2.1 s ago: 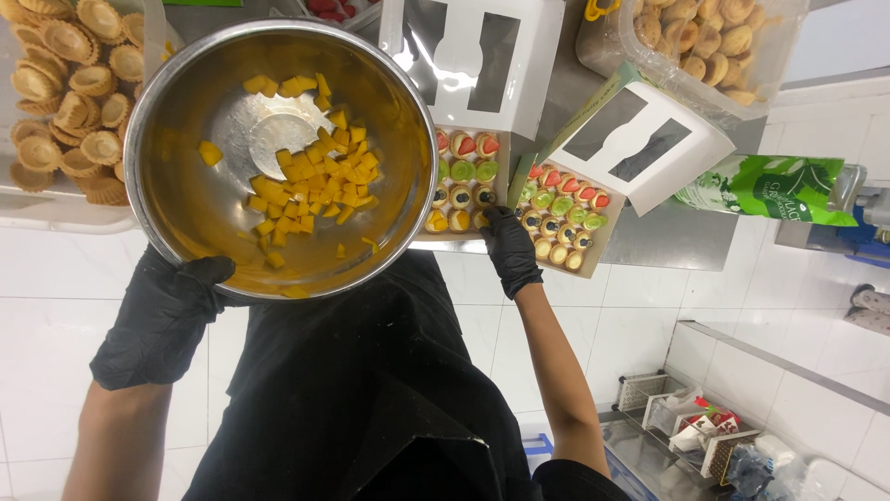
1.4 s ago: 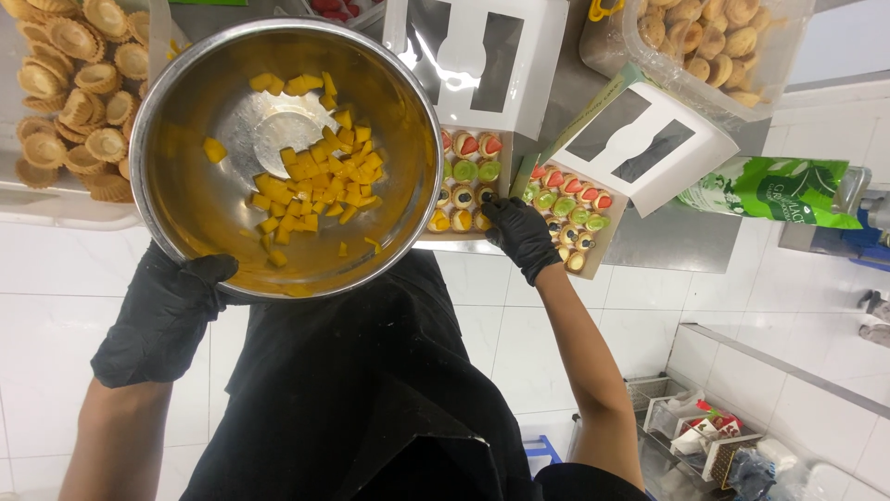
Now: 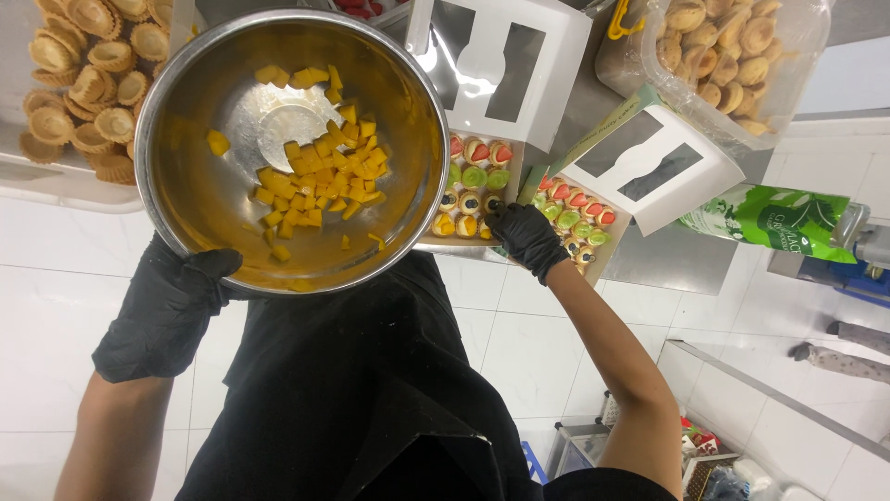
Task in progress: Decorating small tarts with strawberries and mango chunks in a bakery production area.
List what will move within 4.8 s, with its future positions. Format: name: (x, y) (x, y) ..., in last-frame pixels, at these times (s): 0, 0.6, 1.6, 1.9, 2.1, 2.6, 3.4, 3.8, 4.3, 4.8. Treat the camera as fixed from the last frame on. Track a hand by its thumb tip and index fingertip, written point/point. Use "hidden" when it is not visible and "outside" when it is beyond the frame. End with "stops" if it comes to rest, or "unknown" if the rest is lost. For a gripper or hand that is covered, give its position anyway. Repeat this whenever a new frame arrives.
steel bowl of diced mango: (292, 153) (304, 153) (415, 196) (416, 200) (419, 208) (425, 227) (383, 189) (386, 177) (351, 161) (353, 161)
yellow mango chunk: hidden hidden hidden hidden hidden hidden (533, 263) (516, 256) stops
left hand: (236, 251)/(232, 221) (244, 247)/(243, 217) (335, 261)/(292, 166) (332, 258)/(306, 171) (334, 258)/(314, 173) (343, 273)/(328, 188) (310, 262)/(298, 187) (313, 254)/(309, 197) (284, 266)/(280, 240) (289, 263)/(283, 226)
right hand: (499, 232)/(496, 225) (489, 237)/(494, 222) (348, 241)/(347, 219) (358, 267)/(351, 237) (357, 267)/(348, 242) (349, 267)/(338, 246) (515, 269)/(514, 249) (507, 259)/(513, 243) (506, 252)/(506, 245) (506, 262)/(513, 247)

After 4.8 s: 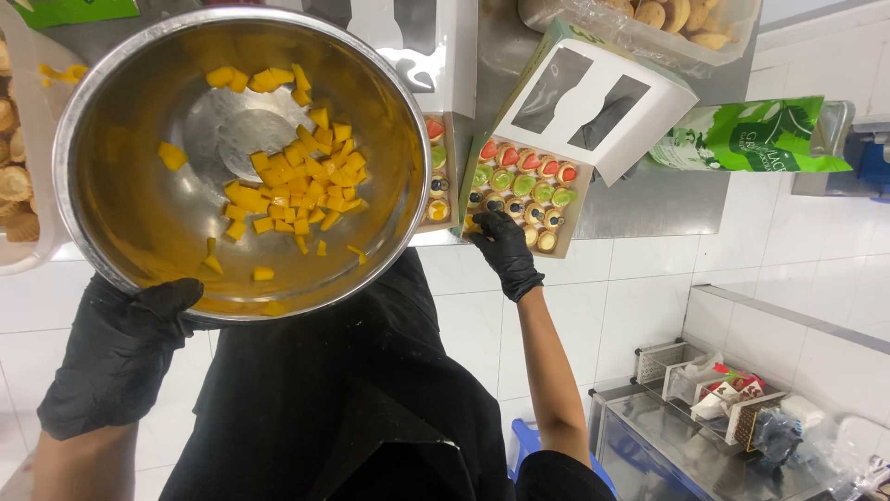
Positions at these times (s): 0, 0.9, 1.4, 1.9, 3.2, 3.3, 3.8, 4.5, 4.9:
steel bowl of diced mango: (242, 164) (235, 169) (239, 170) (314, 190) (341, 208) (341, 208) (347, 208) (331, 199) (303, 177)
yellow mango chunk: hidden hidden hidden hidden hidden hidden hidden (463, 239) (503, 225)
left hand: (192, 285)/(184, 247) (191, 293)/(184, 268) (192, 294)/(188, 262) (241, 284)/(210, 206) (275, 288)/(224, 205) (275, 287)/(230, 206) (277, 279)/(250, 217) (262, 280)/(238, 210) (241, 270)/(224, 209)
right hand: (471, 235)/(475, 218) (479, 236)/(487, 220) (476, 226)/(479, 216) (374, 288)/(360, 248) (298, 262)/(286, 240) (296, 266)/(293, 251) (332, 290)/(310, 271) (459, 252)/(450, 227) (495, 228)/(499, 216)

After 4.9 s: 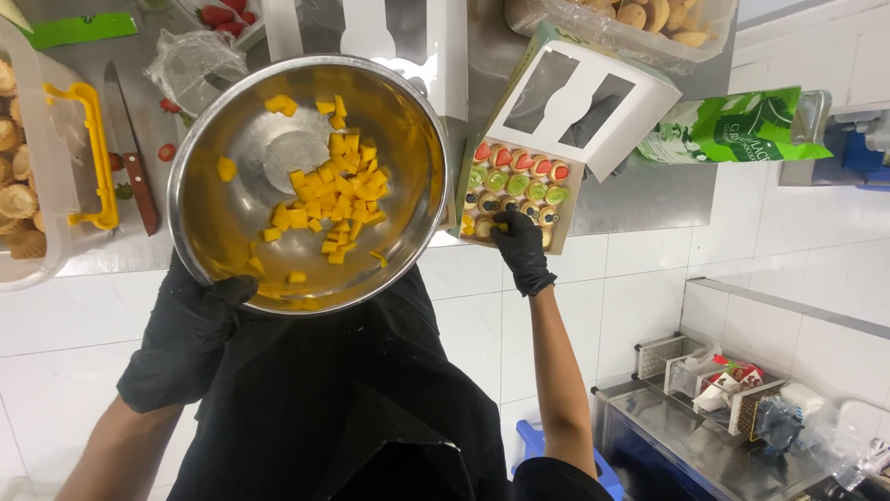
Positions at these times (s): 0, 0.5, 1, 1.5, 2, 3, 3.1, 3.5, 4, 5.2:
steel bowl of diced mango: (309, 185) (311, 187) (300, 182) (292, 184) (308, 191) (337, 212) (338, 211) (348, 217) (343, 219) (341, 209)
yellow mango chunk: (501, 227) (494, 227) (486, 228) stops
yellow mango chunk: hidden hidden hidden hidden hidden hidden hidden (349, 288) (344, 327) (500, 226)
left hand: (253, 276)/(235, 219) (253, 280)/(241, 229) (245, 280)/(231, 228) (242, 282)/(228, 231) (252, 286)/(227, 220) (272, 287)/(246, 227) (274, 287)/(245, 226) (281, 290)/(245, 218) (275, 297)/(259, 234) (278, 296)/(274, 250)
right hand: (493, 229)/(496, 218) (488, 227)/(489, 217) (488, 236)/(489, 219) (486, 228)/(487, 217) (500, 224)/(506, 210) (324, 278)/(311, 251) (328, 288)/(312, 255) (345, 308)/(319, 278) (360, 344)/(333, 323) (498, 231)/(502, 219)

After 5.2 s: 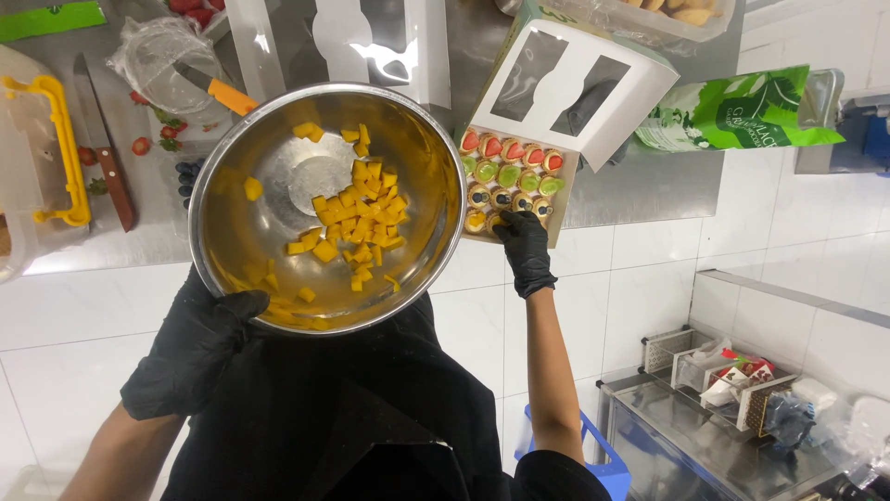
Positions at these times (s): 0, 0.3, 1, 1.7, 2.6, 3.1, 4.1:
steel bowl of diced mango: (327, 209) (323, 208) (359, 219) (351, 213) (354, 214) (347, 199) (371, 200)
left hand: (261, 297)/(259, 251) (261, 294)/(258, 248) (293, 292)/(245, 208) (288, 285)/(247, 217) (291, 284)/(261, 212) (280, 280)/(258, 215) (303, 285)/(287, 212)
right hand: (497, 227)/(501, 215) (496, 226)/(500, 218) (343, 221)/(340, 195) (319, 221)/(321, 203) (328, 293)/(314, 267) (346, 312)/(325, 289) (422, 288)/(407, 268)

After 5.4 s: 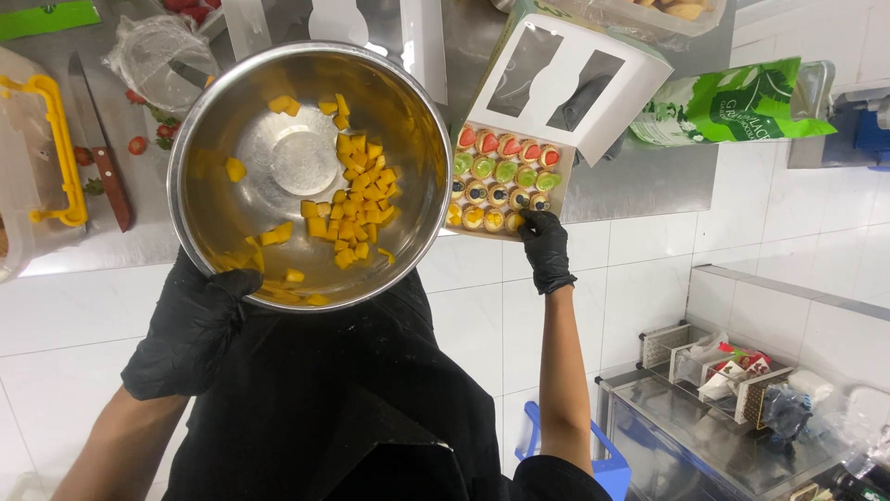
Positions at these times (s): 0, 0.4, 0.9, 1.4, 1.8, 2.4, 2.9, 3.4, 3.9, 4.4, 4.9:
steel bowl of diced mango: (310, 177) (309, 179) (318, 184) (340, 206) (329, 206) (341, 212) (331, 209) (337, 214) (336, 208) (330, 196) (331, 200)
yellow mango chunk: hidden hidden hidden hidden hidden hidden hidden hidden (357, 239) (541, 230) (529, 229)
left hand: (252, 276)/(244, 231) (251, 278)/(241, 226) (256, 278)/(233, 208) (278, 287)/(226, 204) (268, 285)/(226, 205) (277, 285)/(243, 210) (271, 285)/(245, 212) (270, 293)/(244, 213) (273, 288)/(241, 214) (266, 282)/(241, 208) (264, 286)/(248, 215)
right hand: (521, 226)/(523, 212) (522, 221)/(524, 210) (507, 222)/(518, 207) (331, 264)/(314, 234) (305, 269)/(292, 254) (316, 269)/(306, 258) (326, 290)/(304, 269) (329, 287)/(305, 277) (373, 249)/(360, 228) (536, 232)/(540, 219) (537, 234)/(535, 220)

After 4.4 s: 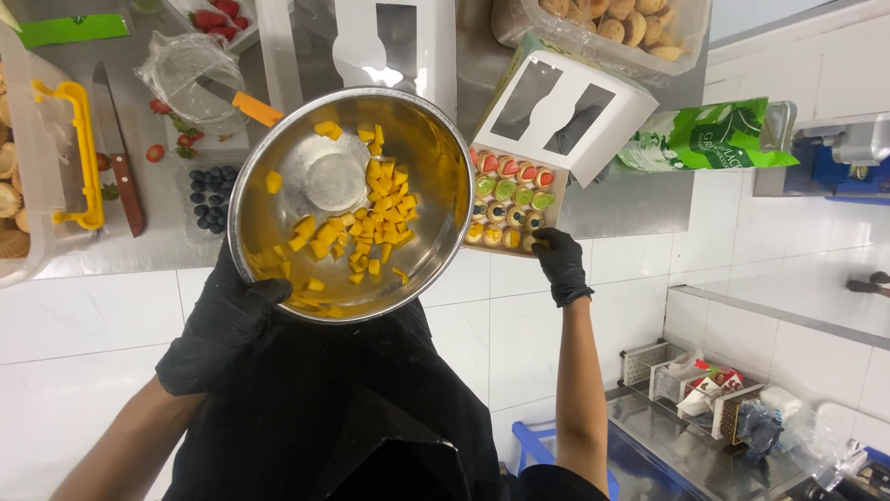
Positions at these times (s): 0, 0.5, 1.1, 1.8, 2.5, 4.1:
steel bowl of diced mango: (350, 205) (351, 208) (342, 207) (335, 205) (331, 206) outside
yellow mango chunk: (538, 244) (526, 243) (526, 242) (526, 240) (525, 240) (489, 283)
left hand: (289, 283)/(265, 214) (287, 287)/(272, 221) (280, 287)/(262, 220) (272, 289)/(261, 232) (272, 292)/(263, 238) outside
right hand: (531, 247)/(535, 235) (531, 249)/(530, 236) (528, 242)/(528, 236) (528, 249)/(534, 238) (527, 246)/(533, 235) (295, 260)/(277, 237)

